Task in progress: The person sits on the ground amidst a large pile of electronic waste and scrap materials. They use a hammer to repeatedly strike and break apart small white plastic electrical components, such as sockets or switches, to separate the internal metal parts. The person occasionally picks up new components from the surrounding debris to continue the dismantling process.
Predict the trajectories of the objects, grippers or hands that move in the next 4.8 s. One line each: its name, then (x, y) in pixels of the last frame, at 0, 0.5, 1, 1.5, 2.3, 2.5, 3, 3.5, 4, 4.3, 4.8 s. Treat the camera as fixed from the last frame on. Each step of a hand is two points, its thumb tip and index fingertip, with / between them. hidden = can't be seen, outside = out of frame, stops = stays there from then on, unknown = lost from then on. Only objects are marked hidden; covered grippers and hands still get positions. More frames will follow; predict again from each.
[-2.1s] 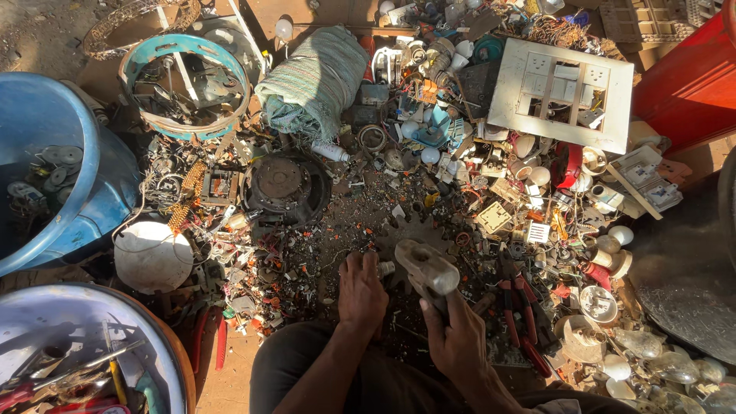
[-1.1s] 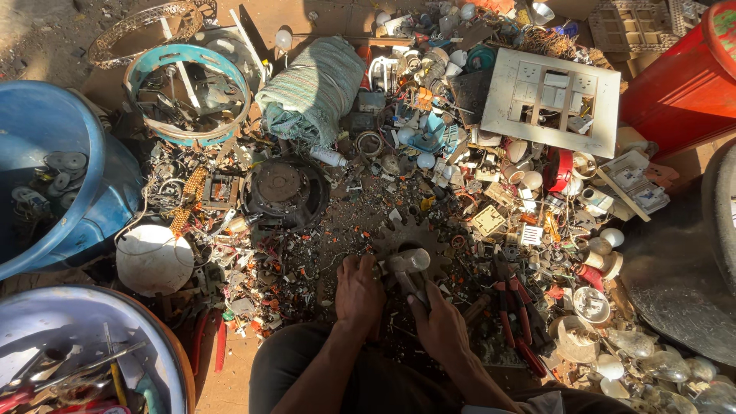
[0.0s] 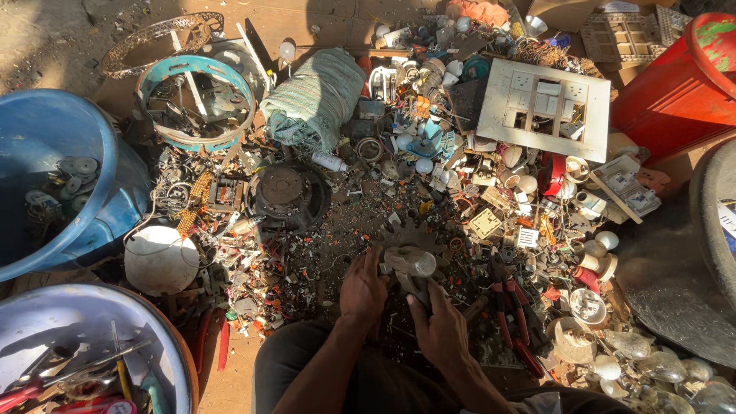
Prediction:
steel hammer: (413, 283) (426, 274) (423, 278) (430, 276) (451, 288) stops
small metal bulb cap: (383, 268) (386, 264) (386, 263) (381, 251) (380, 262) (411, 281) (473, 318) hidden hidden hidden hidden
round white socket plate: (588, 307) (588, 307) (588, 307) (588, 307) (588, 307) (588, 307) (588, 307) (588, 307) (590, 296) (571, 280) (516, 200)
red plastic lamp holder: (587, 278) (587, 278) (587, 278) (587, 278) (587, 278) (587, 278) (587, 278) (587, 278) (587, 278) (587, 278) (567, 239)
left hand: (385, 278)/(376, 245) (381, 269)/(381, 257) (382, 270)/(382, 259) (379, 254)/(373, 248) (386, 281)/(376, 257) (371, 281)/(361, 253) (468, 348)/(466, 301) (442, 299)/(431, 267) (435, 294)/(424, 267) stops
right hand: (413, 301)/(425, 279) (422, 291)/(425, 278) (421, 296)/(428, 278) (428, 291)/(426, 285) (534, 304)/(533, 283) (610, 297)/(596, 280) (469, 319)/(470, 300) outside (582, 304)/(606, 281) (555, 279)/(574, 264) (560, 243)/(569, 245)

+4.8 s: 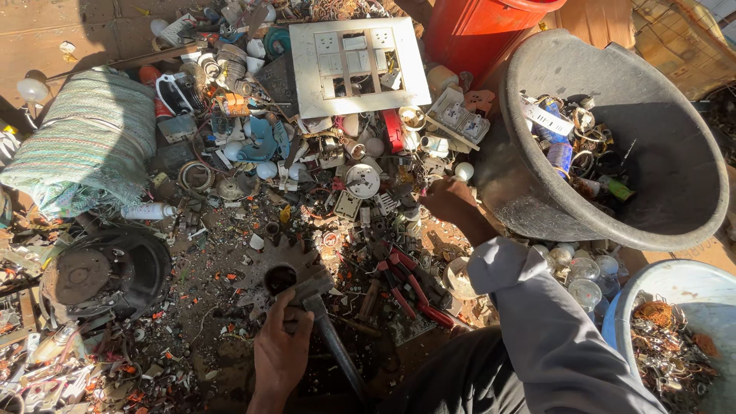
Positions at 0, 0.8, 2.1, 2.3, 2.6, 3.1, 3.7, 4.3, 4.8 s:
steel hammer: (319, 310) (319, 310) (319, 310) (319, 310) (320, 305) (308, 307) (308, 316) (321, 291) (315, 298)
cream plastic lamp holder: (462, 277) (458, 270) (292, 333) (288, 336) (251, 316) (256, 300) (262, 296) (261, 297) (232, 318)
red plastic lamp holder: (425, 195) (436, 215) stops
left hand: (307, 317)/(289, 294) (310, 315)/(291, 291) (256, 324)/(285, 309) (248, 325)/(279, 312) (218, 311)/(230, 302) (225, 290)/(240, 292) (225, 293)/(236, 296) (223, 293)/(231, 287) (187, 319)/(209, 299)
right hand: (416, 206)/(426, 203) (459, 292)/(454, 247) (298, 374)/(302, 336) (298, 373)/(302, 337) (326, 330)/(338, 303) (308, 339)/(313, 324) (307, 352)/(311, 309) (316, 334)/(325, 289) (307, 338)/(314, 318)

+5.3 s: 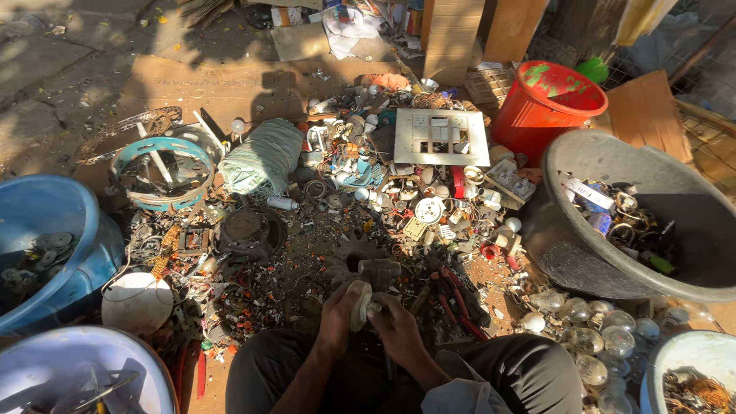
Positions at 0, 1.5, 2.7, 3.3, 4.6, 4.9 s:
steel hammer: (381, 282) (381, 282) (402, 261) (451, 259) (388, 291) (389, 291)
cream plastic lamp holder: (362, 307) hidden (346, 264) (350, 262) (334, 282) (368, 307)
left hand: (351, 287)/(362, 282) outside (340, 276)/(328, 254) (342, 281)/(335, 261) (327, 300)/(322, 282) (357, 319)/(358, 302)
right hand: (374, 314)/(376, 298) (407, 312)/(407, 298) (395, 300)/(398, 294) (415, 301)/(417, 286) (385, 323)/(389, 316) (395, 311)/(399, 291)

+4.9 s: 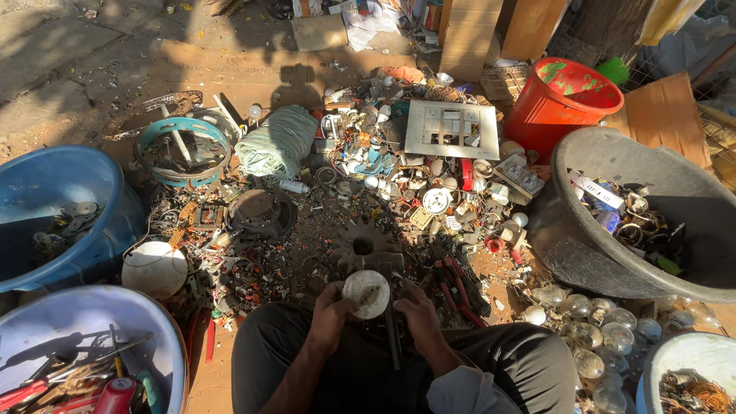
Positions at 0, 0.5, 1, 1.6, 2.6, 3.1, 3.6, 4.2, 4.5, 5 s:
steel hammer: (389, 285) (389, 285) (389, 285) (389, 285) (389, 285) (389, 285) (382, 285) (383, 276) (374, 270) (373, 269)
cream plastic lamp holder: (366, 294) (470, 290) hidden hidden hidden hidden hidden hidden hidden hidden
small metal socket ring: hidden hidden hidden hidden (427, 279) (400, 254) (341, 263) (350, 268) stops
left hand: (355, 304)/(356, 289) (352, 282)/(351, 278) (350, 282)/(351, 279) (343, 260)/(336, 258) (344, 262)/(341, 261) (364, 264)/(364, 259) (342, 265)/(340, 260) (345, 274)/(344, 272) (346, 271)/(346, 272) (351, 269)/(347, 269)
right hand: (392, 300)/(397, 281) (493, 241)/(481, 239) (421, 277)/(417, 270) (454, 273)/(462, 270) (430, 285)/(430, 279) (412, 253)/(406, 251) (388, 286)/(391, 289) (380, 280)/(377, 285) (372, 284)/(382, 271) (372, 282)/(382, 268)

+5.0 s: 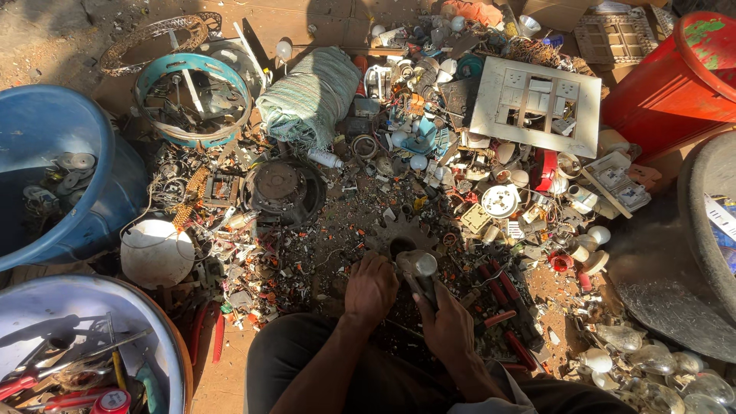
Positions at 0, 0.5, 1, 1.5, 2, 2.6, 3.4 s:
steel hammer: (422, 284) (422, 282) (415, 279) (427, 277) (444, 282) (439, 275) (422, 285)
left hand: (393, 273)/(388, 272) (391, 273)/(387, 273) (391, 273)/(388, 272) (391, 274)/(387, 270) (389, 273)/(386, 267) (389, 272)/(386, 257) (389, 273)/(392, 264)
right hand: (418, 297)/(431, 278) (420, 294)/(430, 279) (420, 294)/(427, 278) (426, 295)/(433, 278) (437, 298)/(440, 284) (434, 288)/(434, 285) (423, 299)/(435, 286)

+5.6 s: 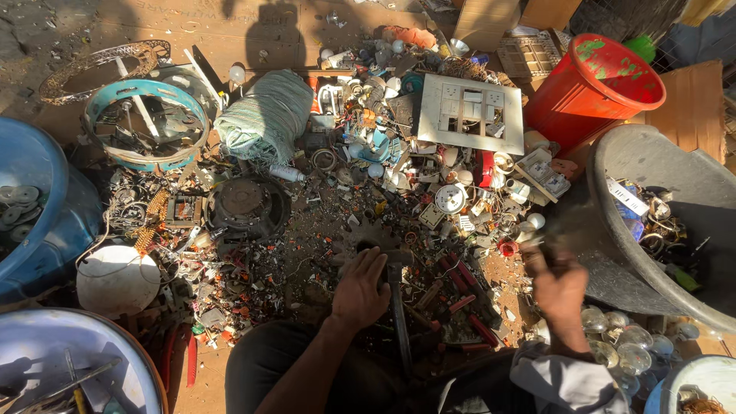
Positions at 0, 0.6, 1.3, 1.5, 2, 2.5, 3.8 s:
steel hammer: (394, 278) (394, 278) (394, 278) (394, 278) (398, 277) (435, 264) (498, 325)
small silver metal socket piece: hidden hidden (456, 228) (429, 224) (347, 255) (379, 272) (365, 271)
left hand: (385, 282)/(383, 257) (403, 302)/(395, 269) (344, 255)/(341, 253) (369, 259)/(366, 247) (352, 267)/(348, 257) (371, 279)/(370, 281) (361, 279)/(355, 272)
right hand: (528, 251)/(528, 243) (464, 291)/(459, 281) (454, 229)/(461, 223) (435, 230)/(434, 225) (396, 288)/(397, 285) (420, 284)/(419, 287) (438, 311)/(434, 296)

